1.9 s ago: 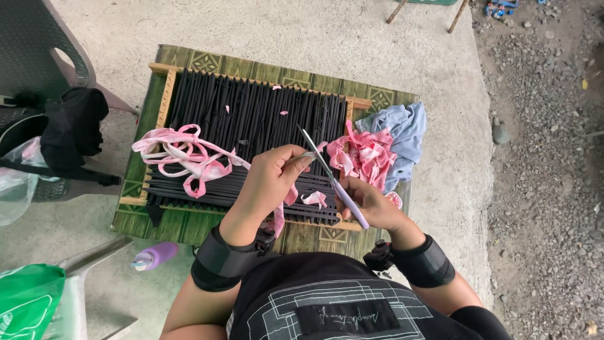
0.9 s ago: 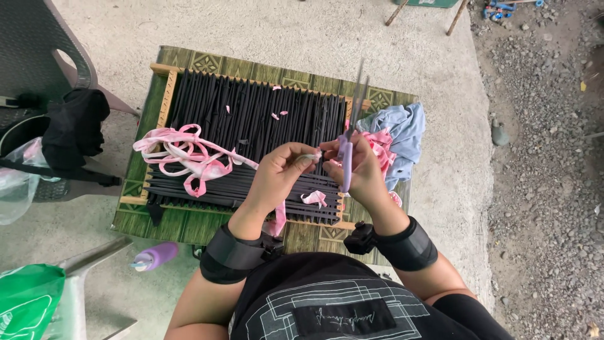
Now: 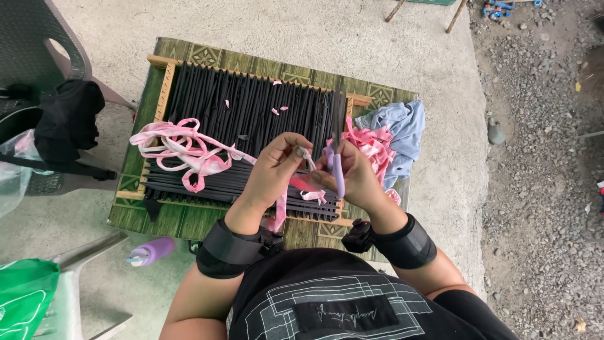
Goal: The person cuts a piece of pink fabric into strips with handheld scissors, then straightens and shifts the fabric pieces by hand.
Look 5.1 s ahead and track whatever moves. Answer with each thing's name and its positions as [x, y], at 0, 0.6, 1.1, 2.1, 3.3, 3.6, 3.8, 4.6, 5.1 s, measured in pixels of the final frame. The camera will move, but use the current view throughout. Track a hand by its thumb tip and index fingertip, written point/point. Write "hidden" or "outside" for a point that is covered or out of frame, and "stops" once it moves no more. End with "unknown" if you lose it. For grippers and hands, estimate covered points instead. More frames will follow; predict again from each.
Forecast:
purple-handled scissors: [336, 151] [366, 132] [338, 141] [350, 154] [330, 170] [328, 171] [324, 168] [324, 159] [325, 153]
long tangled pink fabric strip: [192, 153] [189, 153] [191, 153] [192, 153] [190, 157] [189, 156] [187, 155] [190, 153] [218, 143]
left hand: [305, 151]/[310, 149] [289, 147]/[290, 147] [283, 143]/[287, 142] [303, 164]/[306, 148] [300, 151]/[300, 150] [297, 150]/[299, 148] [297, 151]/[299, 149] [289, 157]/[290, 154] [193, 115]/[201, 112]
right hand: [318, 176]/[328, 157] [336, 165]/[334, 149] [319, 180]/[324, 153] [335, 173]/[348, 162] [332, 203]/[336, 186] [329, 198]/[336, 185] [326, 193]/[333, 189] [334, 183]/[340, 159] [337, 202]/[331, 200]

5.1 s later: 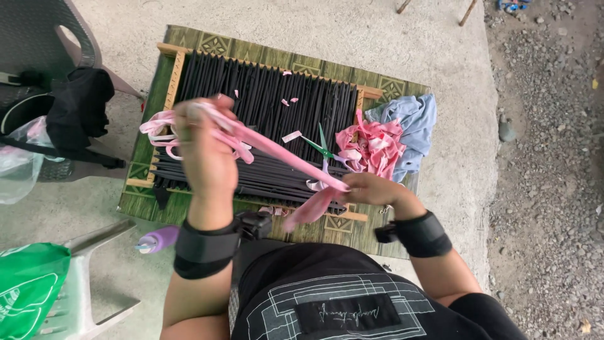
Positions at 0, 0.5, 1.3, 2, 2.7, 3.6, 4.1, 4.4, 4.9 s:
long tangled pink fabric strip: [222, 137] [211, 150] [201, 142] [208, 133] [222, 133] [215, 118] [225, 121] [224, 127] [210, 120]
left hand: [196, 109]/[205, 106] [159, 138]/[156, 137] [315, 179]/[318, 152] [221, 159]/[223, 151] [239, 144]/[239, 130] [281, 177]/[306, 146] [136, 71]/[129, 70] [232, 149]/[237, 116] [262, 122]/[272, 128]
right hand: [341, 198]/[336, 196] [437, 174]/[429, 179] [321, 179]/[315, 173] [296, 167]/[298, 165] [300, 137]/[296, 152] [279, 173]/[267, 166] [327, 151]/[322, 144] [311, 142]/[300, 135] [297, 173]/[291, 157]

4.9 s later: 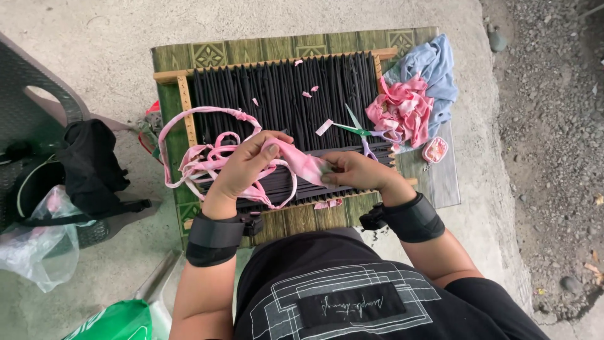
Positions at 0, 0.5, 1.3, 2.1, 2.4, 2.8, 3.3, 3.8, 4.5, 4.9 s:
purple-handled scissors: [365, 135] [365, 135] [357, 137] [362, 129] [369, 114] [328, 161] [317, 167] [319, 169] stops
long tangled pink fabric strip: [219, 159] [219, 157] [218, 160] [209, 162] [208, 158] [200, 170] [193, 179] [196, 176] stops
left hand: [276, 146]/[286, 146] [311, 186]/[310, 144] [275, 140]/[286, 140] [254, 137]/[264, 134] [259, 125]/[269, 125] [254, 121]/[270, 116] [247, 122]/[271, 114] [281, 144]/[278, 109] [290, 150]/[273, 100] [292, 153]/[269, 98]
right hand: [326, 182]/[312, 165] [319, 176]/[308, 169] [376, 143]/[375, 135] [370, 140]/[373, 139] [389, 136]/[363, 137] [334, 194]/[332, 168] [322, 195]/[326, 183] [322, 199]/[327, 187] [329, 203]/[328, 190] [326, 198]/[332, 190]

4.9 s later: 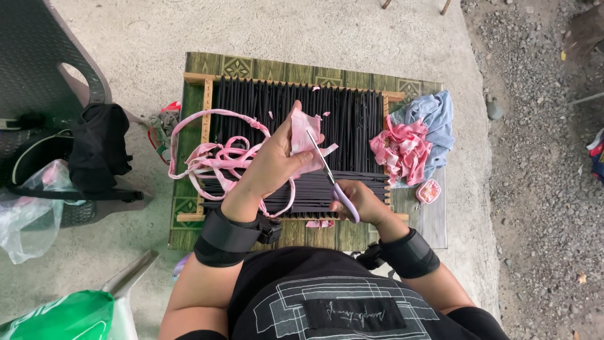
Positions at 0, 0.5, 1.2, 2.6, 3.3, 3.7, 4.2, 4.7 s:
purple-handled scissors: [331, 178] [330, 177] [331, 172] [339, 153] [373, 126] [369, 127] [345, 174] [340, 174]
left hand: [312, 154]/[299, 102] [313, 157]/[298, 105] [305, 134]/[313, 138] [310, 153]/[324, 152] [304, 147]/[307, 140] [326, 156]/[333, 144] [309, 135]/[322, 130] [318, 145]/[321, 125]
right hand: [331, 206]/[336, 202] [328, 203]/[332, 199] [332, 202]/[332, 192] [324, 177]/[333, 165] [337, 147]/[345, 140] [333, 149]/[341, 139] [342, 206]/[340, 183] [335, 202]/[340, 183]

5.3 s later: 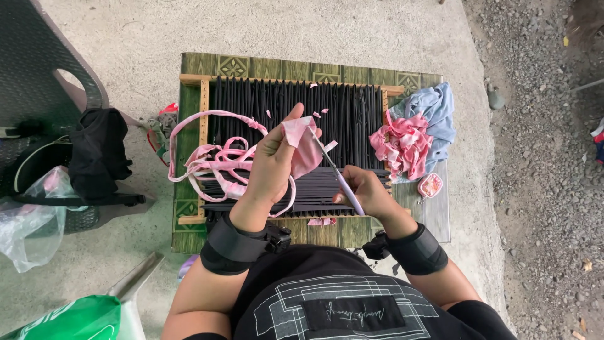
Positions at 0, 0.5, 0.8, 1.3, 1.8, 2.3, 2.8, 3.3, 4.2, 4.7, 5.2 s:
purple-handled scissors: [336, 171] [336, 165] [335, 165] [333, 166] [330, 168] [332, 181] [326, 181] stops
long tangled pink fabric strip: [224, 161] [226, 159] [224, 159] [224, 160] [225, 160] [225, 161] [234, 158] [227, 153] [221, 141] [224, 137] [219, 140]
rectangular pale pink scrap: [330, 145] [330, 145] [330, 145] [330, 145] [330, 145] [330, 145] [330, 145] [325, 137] [309, 102] [299, 72] [300, 84]
small bent pink offcut: [293, 134] [293, 134] [293, 134] [293, 134] [293, 134] [293, 134] [293, 134] [293, 134] [307, 97] [296, 65] [297, 79]
left hand: [295, 131]/[302, 109] [302, 135]/[316, 130] [305, 134]/[305, 113] [304, 129]/[300, 143] [305, 139]/[306, 145] [301, 152]/[300, 152] [302, 152]/[308, 163] [271, 153]/[275, 153] [260, 142]/[271, 145] [260, 141]/[268, 142] [259, 143]/[267, 149]
right hand: [331, 200]/[342, 188] [330, 193]/[339, 185] [331, 191]/[341, 185] [328, 193]/[339, 185] [326, 194]/[336, 185] [339, 202]/[353, 178] [310, 186]/[304, 186] [320, 151]/[319, 129] [314, 105]/[310, 105] [301, 72]/[301, 72] [301, 79]/[299, 81]

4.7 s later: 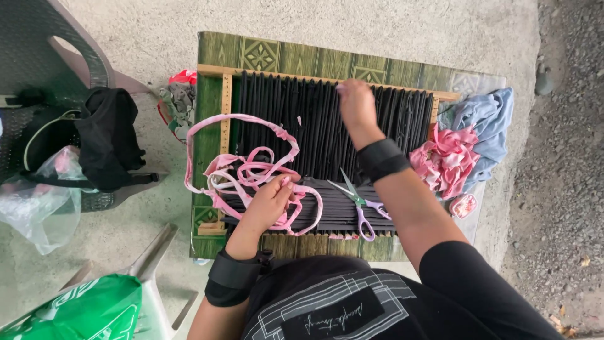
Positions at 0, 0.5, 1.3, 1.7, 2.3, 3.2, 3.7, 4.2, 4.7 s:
long tangled pink fabric strip: [250, 174] [245, 178] [263, 204] [276, 214] [293, 223] [295, 246] [282, 242] [299, 277] [266, 240]
wide pink fabric strip: hidden hidden hidden hidden hidden [432, 268] [402, 224] [389, 216] [368, 223]
curled pink fabric scrap: [406, 243] [406, 243] [406, 243] [397, 238] [394, 293] stops
rectangular pale pink scrap: [340, 89] [337, 98] [376, 267] stops
small bent pink offcut: [340, 89] [337, 98] [369, 272] hidden hidden hidden hidden hidden hidden
left hand: [290, 183]/[299, 180] [290, 186]/[297, 189] [359, 229]/[355, 228] [381, 242]/[380, 235] [388, 230]/[378, 227] [418, 248]/[425, 239] [402, 254]/[410, 246] [351, 226]/[355, 228] [328, 216]/[314, 186]
right hand: [341, 87]/[342, 86] [340, 93]/[337, 94] [368, 263]/[355, 252] [387, 224]/[381, 222] [396, 231]/[392, 226] [445, 261]/[440, 257] [402, 204]/[400, 199] [445, 216]/[437, 207] [409, 229]/[392, 220]

